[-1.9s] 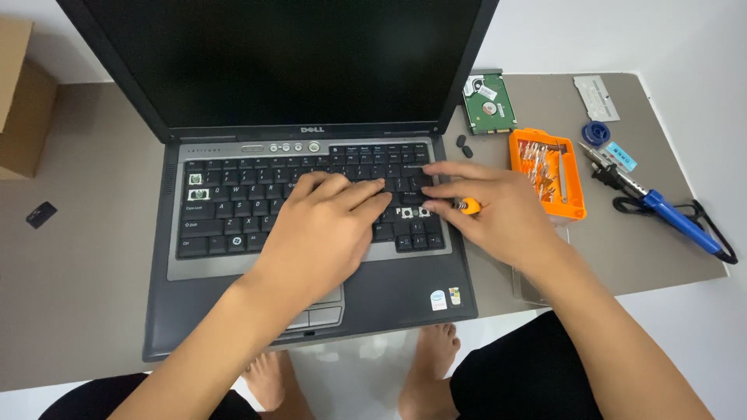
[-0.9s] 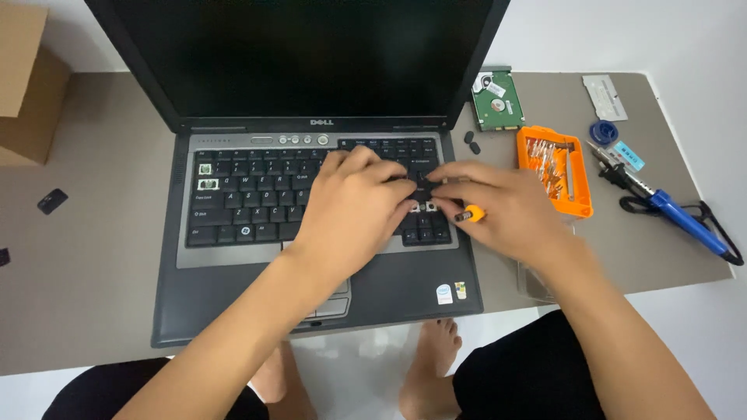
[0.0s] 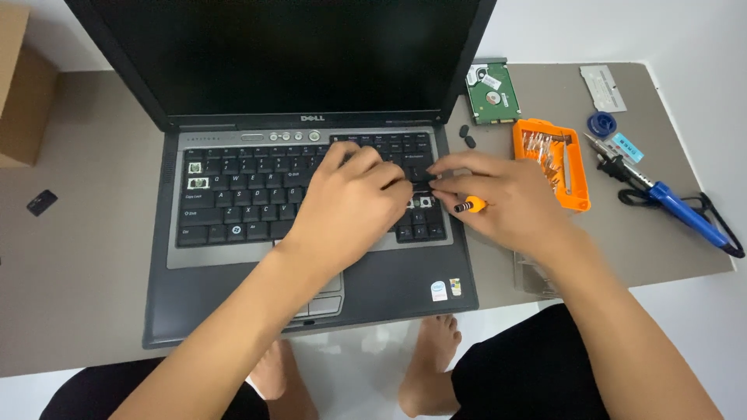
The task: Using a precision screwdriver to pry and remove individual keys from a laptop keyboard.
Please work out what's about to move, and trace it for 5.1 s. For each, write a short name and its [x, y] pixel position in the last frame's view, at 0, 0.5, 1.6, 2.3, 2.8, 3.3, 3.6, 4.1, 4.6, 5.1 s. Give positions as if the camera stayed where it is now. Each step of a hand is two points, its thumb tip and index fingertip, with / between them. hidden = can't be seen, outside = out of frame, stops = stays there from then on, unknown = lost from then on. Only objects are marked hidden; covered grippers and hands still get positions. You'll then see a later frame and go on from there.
orange and black precision screwdriver: [475, 204] [475, 214] [470, 176] [475, 177] [464, 196] [434, 221] [439, 218] [429, 212] [449, 195] [417, 159]
left hand: [401, 177]/[405, 182] [406, 206]/[414, 197] [378, 214]/[402, 186] [382, 209]/[384, 192] [371, 198]/[374, 181] [366, 201]/[368, 185] stops
right hand: [439, 193]/[437, 190] [449, 205]/[439, 198] [436, 187]/[454, 176] [440, 179]/[458, 164] [430, 193]/[415, 183] [435, 210]/[401, 192] [428, 208]/[401, 196] [429, 208]/[399, 192] [410, 196]/[404, 182] [400, 185]/[413, 175]

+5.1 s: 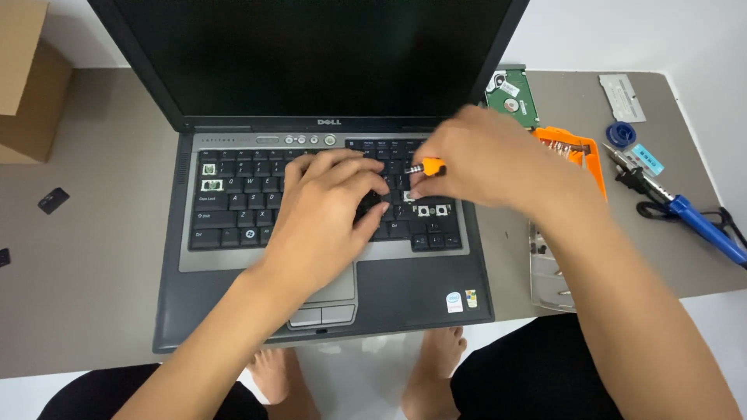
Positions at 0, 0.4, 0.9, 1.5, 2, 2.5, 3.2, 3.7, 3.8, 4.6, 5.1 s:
orange and black precision screwdriver: [433, 167] [406, 179] [420, 156] [425, 157] [429, 155] [444, 185] [442, 207] [434, 214] [435, 214] [471, 193] [468, 189]
left hand: [383, 209]/[384, 192] [380, 211]/[379, 190] [384, 210]/[382, 192] [383, 211]/[384, 193] [384, 212]/[385, 194] [384, 209]/[385, 191] [383, 207]/[383, 194] [381, 206]/[384, 191] [383, 207]/[383, 192] [380, 203]/[382, 189] [381, 187]/[385, 180]
right hand: [415, 193]/[428, 183] [414, 195]/[422, 179] [407, 197]/[421, 192] [411, 196]/[424, 190] [405, 184]/[427, 187] [420, 198]/[412, 192] [439, 191]/[417, 197] [424, 200]/[417, 192] [427, 204]/[418, 194] [434, 191]/[428, 180] [434, 193]/[430, 179]

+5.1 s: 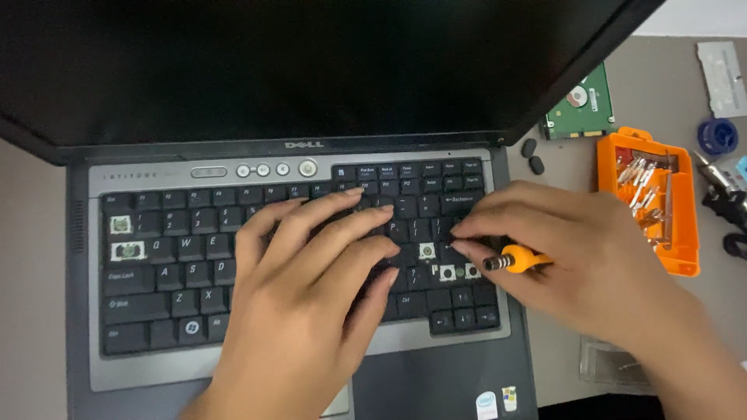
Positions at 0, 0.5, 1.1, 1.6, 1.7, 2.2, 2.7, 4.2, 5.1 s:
orange and black precision screwdriver: [522, 259] [516, 234] [487, 202] [468, 201] [468, 200] [497, 198] [548, 223] [495, 246] [459, 271]
left hand: [388, 266]/[394, 251] [394, 273]/[395, 261] [391, 273]/[417, 263] [379, 270]/[417, 265] [374, 271]/[418, 263] [386, 279]/[402, 257] [392, 282]/[389, 267] [389, 271]/[399, 240] [391, 270]/[405, 245]
right hand: [466, 257]/[461, 235] [456, 257]/[455, 240] [442, 244]/[459, 254] [442, 251]/[455, 257] [440, 244]/[456, 260] [444, 215]/[448, 230] [486, 237]/[483, 256] [429, 279]/[432, 270] [459, 282]/[431, 263]

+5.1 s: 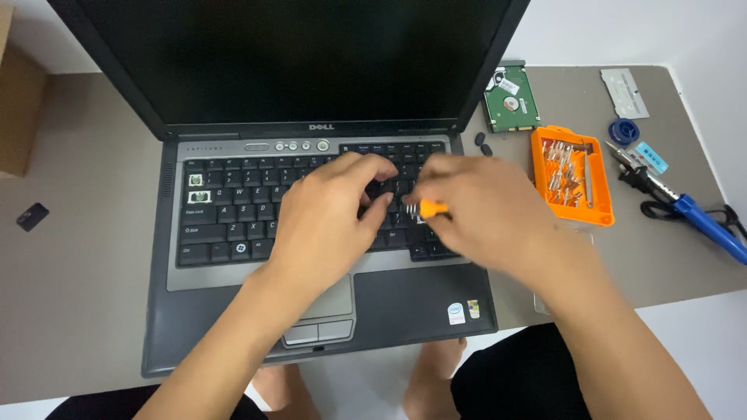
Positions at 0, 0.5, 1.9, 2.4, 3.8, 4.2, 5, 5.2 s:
orange and black precision screwdriver: [432, 209] [430, 233] [480, 167] [477, 164] [474, 190] [471, 190] [496, 230] [504, 227]
long black Shift keycap: hidden hidden hidden hidden [399, 192] [395, 179] [441, 208] [444, 212]
left hand: [383, 199]/[392, 180] [381, 213]/[394, 189] [379, 215]/[376, 166] [306, 191]/[333, 142] [374, 190]/[391, 177] [371, 189]/[386, 178] [418, 214]/[432, 211] [420, 219]/[432, 218]
right hand: [431, 214]/[412, 207] [428, 234]/[408, 203] [446, 170]/[433, 145] [445, 171]/[435, 148] [421, 206]/[406, 177] [415, 191]/[410, 173] [472, 217]/[459, 216] [476, 218]/[461, 214]

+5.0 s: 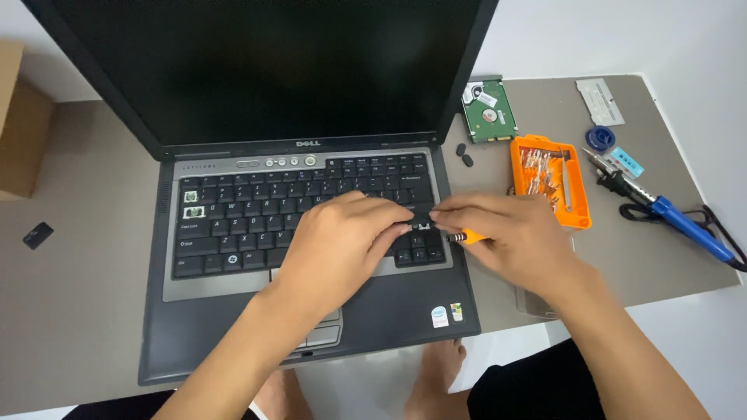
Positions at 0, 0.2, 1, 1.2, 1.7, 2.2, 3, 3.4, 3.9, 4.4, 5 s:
orange and black precision screwdriver: [472, 237] [479, 234] [467, 252] [458, 260] [450, 255] [458, 249] [478, 204] [427, 258] [453, 238] [483, 177] [468, 144]
left hand: [396, 224]/[410, 221] [399, 229]/[410, 227] [405, 258]/[402, 220] [410, 260]/[403, 223] [407, 260]/[402, 230] [403, 267]/[405, 231] [361, 250]/[391, 214] [363, 240]/[372, 204] [353, 244]/[362, 200] [216, 173]/[219, 165] [158, 142]/[148, 135]
right hand: [449, 226]/[436, 225] [453, 226]/[438, 222] [450, 244]/[429, 227] [446, 261]/[431, 228] [441, 256]/[424, 229] [441, 251]/[422, 233] [438, 212]/[435, 185] [425, 255]/[402, 225] [431, 236]/[408, 221] [456, 173]/[452, 156] [439, 137]/[454, 138]

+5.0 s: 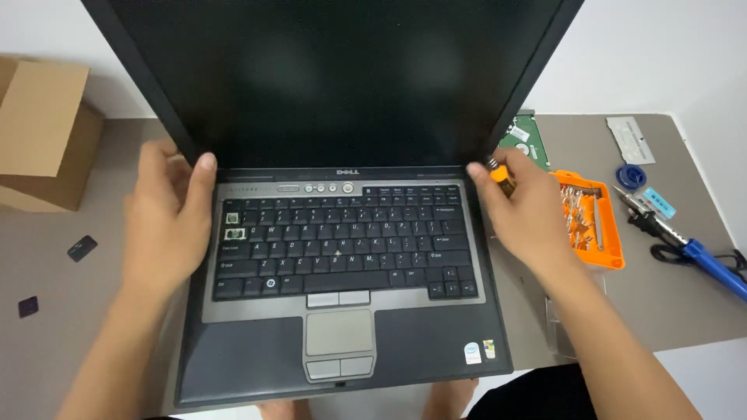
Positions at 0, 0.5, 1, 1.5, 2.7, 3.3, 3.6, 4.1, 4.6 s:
black and silver Dell laptop: [343, 212] [344, 212] [336, 213] [334, 216] [342, 199] [340, 189] [339, 188] [336, 188] [334, 196]
orange and black precision screwdriver: [501, 175] [510, 158] [502, 153] [486, 164] [503, 154] [508, 151] [507, 151] [503, 153] [511, 149]
left hand: [207, 161]/[195, 152] [203, 141]/[201, 170] [208, 143]/[193, 177] [193, 133]/[198, 159] [192, 129]/[201, 146] [186, 116]/[201, 135] [183, 114]/[195, 133] [181, 114]/[195, 135] [156, 120]/[176, 136]
right hand: [473, 167]/[486, 167] [482, 146]/[501, 176] [477, 138]/[498, 176] [466, 152]/[480, 189] [489, 140]/[484, 161] [491, 136]/[496, 163] [491, 134]/[491, 163] [488, 132]/[489, 162] [485, 130]/[482, 143]

